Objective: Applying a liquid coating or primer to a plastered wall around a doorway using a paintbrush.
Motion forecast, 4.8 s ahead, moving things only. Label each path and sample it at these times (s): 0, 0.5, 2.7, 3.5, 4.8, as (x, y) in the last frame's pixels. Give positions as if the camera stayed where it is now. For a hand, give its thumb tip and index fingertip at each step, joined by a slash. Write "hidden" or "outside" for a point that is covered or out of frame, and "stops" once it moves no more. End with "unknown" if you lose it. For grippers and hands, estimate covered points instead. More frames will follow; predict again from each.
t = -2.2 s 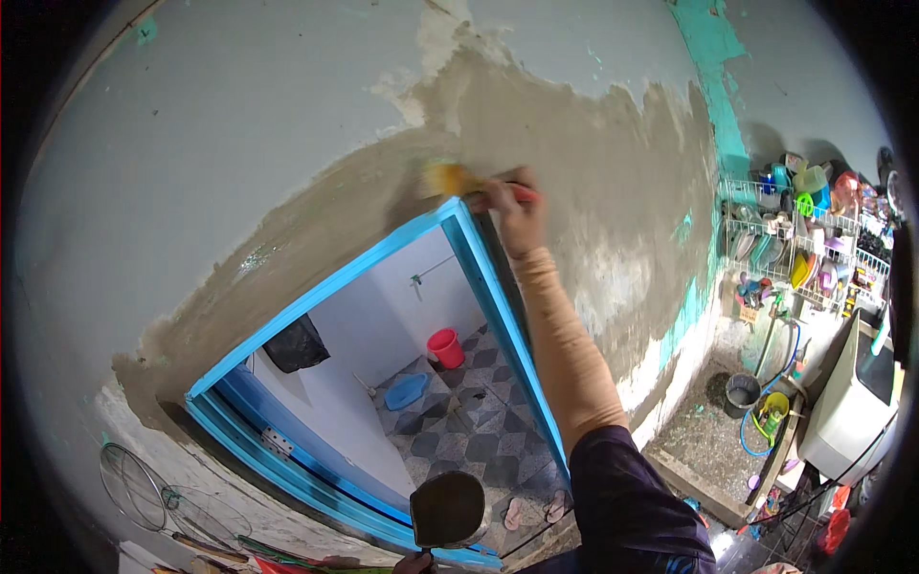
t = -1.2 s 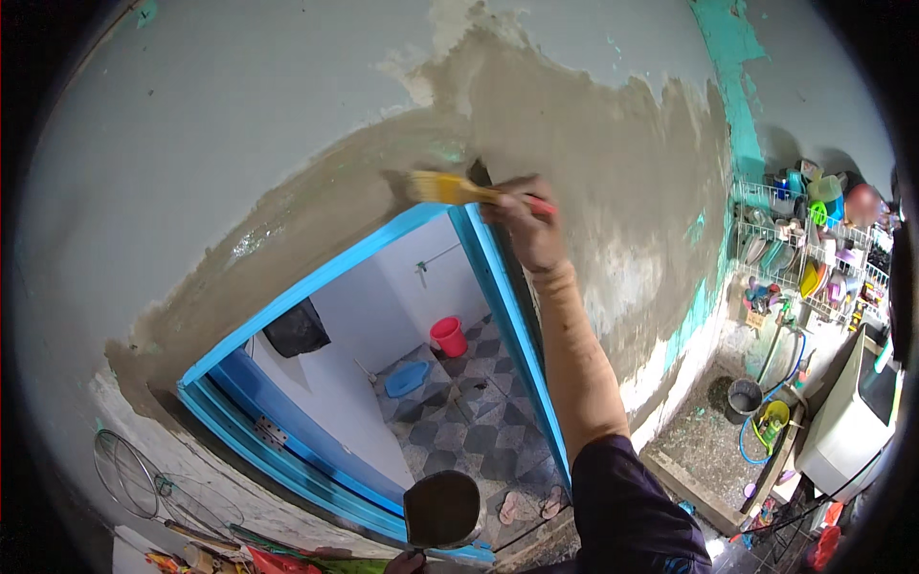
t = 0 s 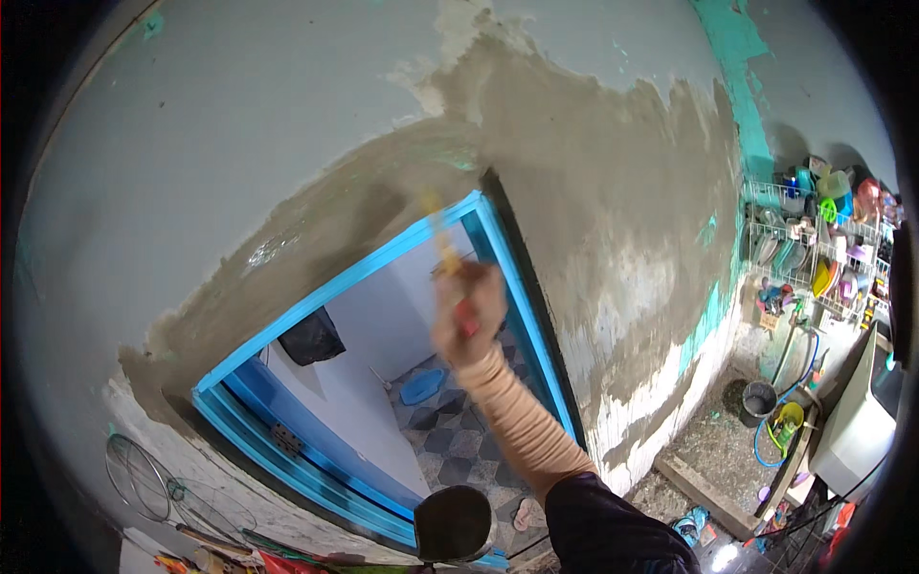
yellow paintbrush with red-tipped handle: (447, 255) (476, 221) (236, 349) (168, 390) (378, 235)
metal saucepan of coating: (454, 524) (451, 531) outside outside (415, 546)
left hand: (427, 568)/outside (425, 573)/outside outside outside outside
right hand: (438, 281)/(441, 277) (452, 255)/(456, 253) (243, 386)/(241, 382) (177, 418)/(171, 411) (409, 244)/(405, 241)

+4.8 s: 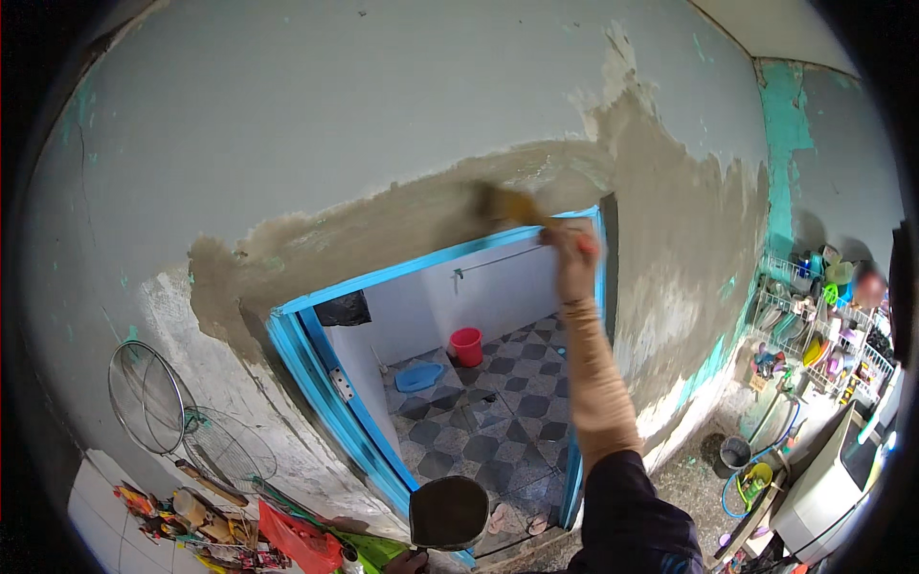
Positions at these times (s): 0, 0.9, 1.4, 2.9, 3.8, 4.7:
yellow paintbrush with red-tipped handle: (534, 217) (506, 242) (537, 239) (355, 287) (262, 363) (577, 218)
metal saucepan of coating: (448, 514) (459, 512) (479, 502) (486, 511) (445, 534) (436, 537)
left hand: (422, 553)/(421, 559) (428, 547)/(430, 550) (447, 535)/(445, 546) (457, 548)/(455, 561) (428, 567)/(430, 571) (412, 573)/outside
right hand: (560, 231)/(553, 228) (531, 258)/(525, 261) (529, 265)/(528, 263) (371, 303)/(368, 306) (281, 392)/(277, 383) (556, 231)/(561, 227)

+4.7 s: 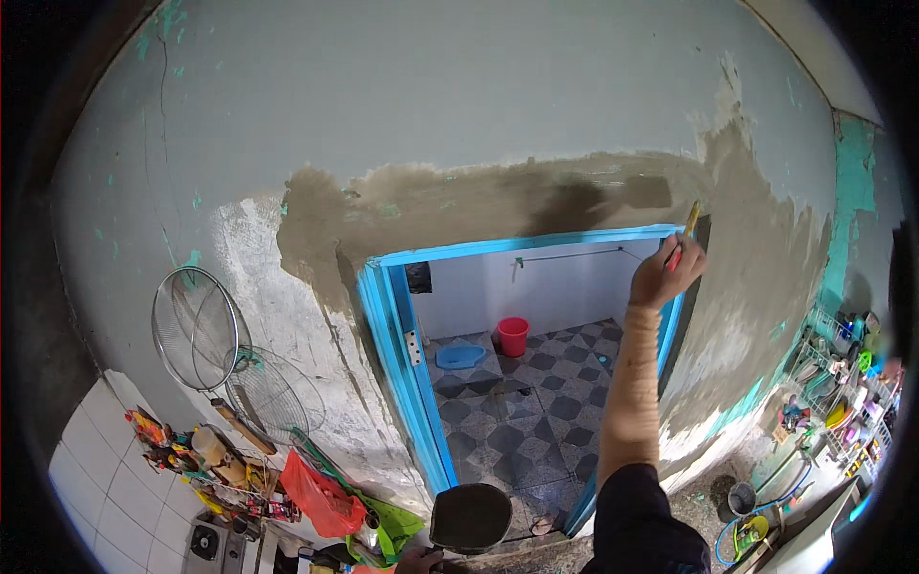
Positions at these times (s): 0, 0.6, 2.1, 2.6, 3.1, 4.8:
yellow paintbrush with red-tipped handle: (686, 232) (416, 303) (471, 284) (379, 307) (552, 249) (477, 296)
right hand: (666, 241)/(670, 238) (419, 349)/(423, 339) (470, 329)/(472, 310) (379, 350)/(372, 341) (518, 286)/(522, 282) (472, 339)/(472, 324)

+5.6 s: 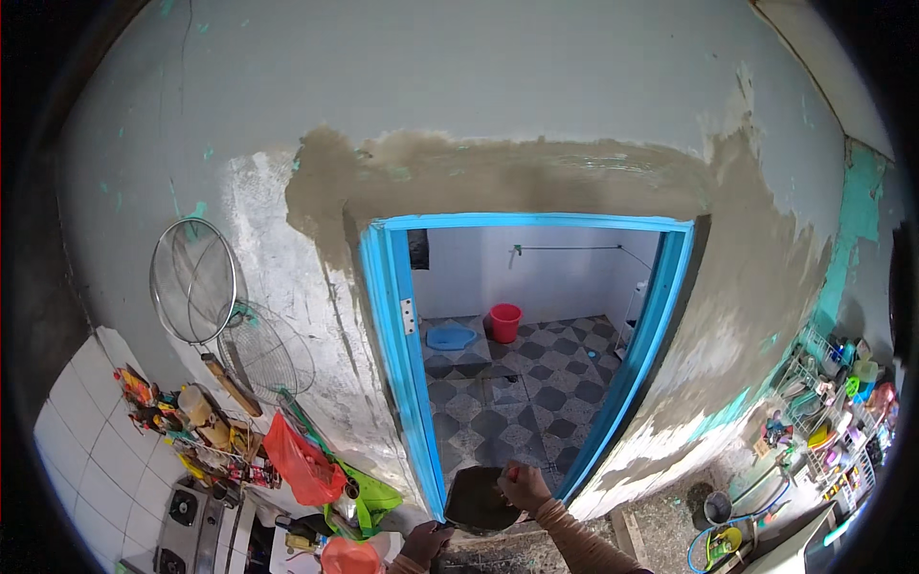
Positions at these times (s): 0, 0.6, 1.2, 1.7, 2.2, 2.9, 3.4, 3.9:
yellow paintbrush with red-tipped handle: (507, 485) (494, 487) (461, 502) (466, 496) (471, 498) (453, 466) (337, 220) (329, 217)
metal saucepan of coating: (480, 499) (473, 502) (453, 501) (443, 500) (427, 497) (409, 484) (384, 444) (388, 449)
left hand: (452, 529)/(448, 537) (445, 536)/(444, 543) (433, 536)/(430, 544) (425, 534)/(424, 545) (414, 537)/(414, 545) (391, 524)/(394, 531) (365, 478)/(371, 488) (369, 480)/(375, 491)
right hand: (502, 478)/(506, 480) (500, 483)/(500, 480) (455, 508)/(459, 504) (477, 495)/(478, 497) (478, 496)/(481, 499) (467, 460)/(467, 463) (340, 196)/(351, 200) (330, 193)/(336, 193)

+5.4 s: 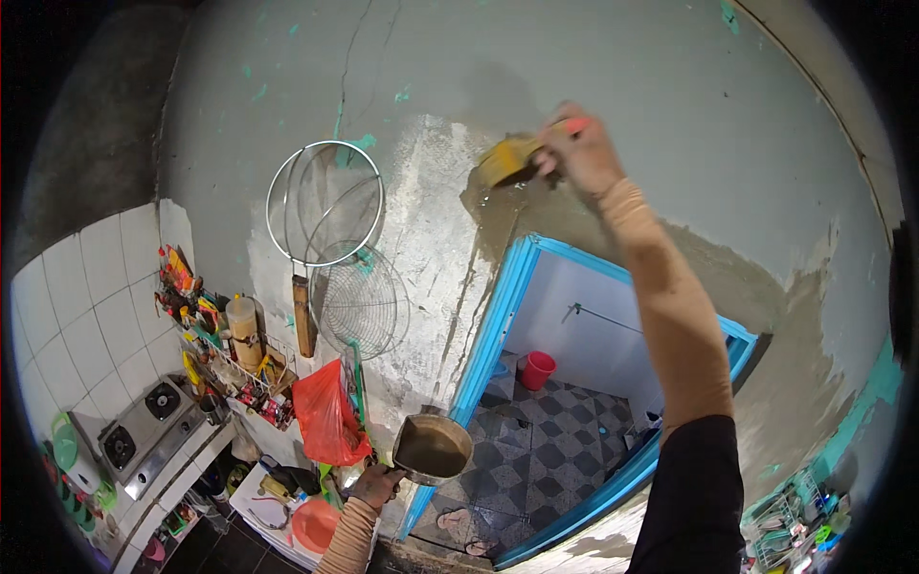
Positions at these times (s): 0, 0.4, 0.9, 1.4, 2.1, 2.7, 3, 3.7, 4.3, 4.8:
yellow paintbrush with red-tipped handle: (526, 151) (500, 163) (551, 143) (584, 149) (498, 312) (522, 315) (517, 289) (504, 280) (527, 271) (507, 290)
metal saucepan of coating: (432, 449) (429, 452) (431, 468) (440, 469) (433, 479) (418, 487) (413, 494) (413, 492) (428, 482) (421, 487)
left hand: (402, 475)/(401, 481) (398, 481)/(395, 490) (395, 496)/(395, 502) (403, 499)/(400, 506) (396, 509)/(393, 516) (383, 518)/(382, 525) (377, 526)/(378, 531) (373, 523)/(373, 530) (396, 513)/(395, 523) (388, 520)/(387, 530)
right hand: (544, 133)/(549, 137) (525, 137)/(530, 144) (576, 136)/(577, 138) (612, 139)/(613, 143) (506, 357)/(497, 355) (525, 345)/(528, 341) (522, 313)/(526, 308) (495, 312)/(503, 303) (517, 305)/(527, 296) (500, 319)/(507, 313)

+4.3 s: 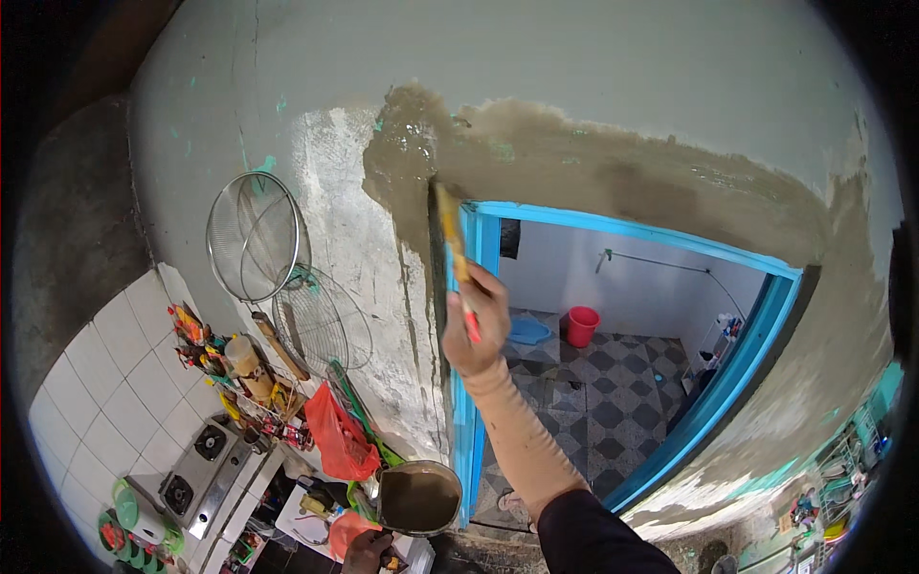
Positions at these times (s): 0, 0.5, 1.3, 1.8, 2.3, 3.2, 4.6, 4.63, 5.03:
yellow paintbrush with red-tipped handle: (457, 250) (446, 277) (455, 290) (470, 318) (473, 275) (498, 482) (521, 516) (522, 516) (532, 515)
metal saucepan of coating: (419, 498) (418, 500) (424, 495) (423, 498) (428, 496) (459, 489) (483, 490) (484, 489) (499, 487)
left hand: (387, 532)/(387, 543) (386, 538)/(385, 548) (387, 534)/(387, 539) (384, 535)/(384, 540) (389, 532)/(390, 536) (417, 522)/(418, 526) (439, 523)/(437, 528) (441, 524)/(439, 528) (452, 521)/(450, 527)
right hand: (456, 295)/(463, 283) (445, 315)/(450, 306) (462, 316)/(465, 314) (474, 334)/(482, 333) (480, 305)/(485, 299) (494, 485)/(500, 484) (531, 521)/(538, 519) (532, 521)/(538, 520) (546, 524)/(549, 523)

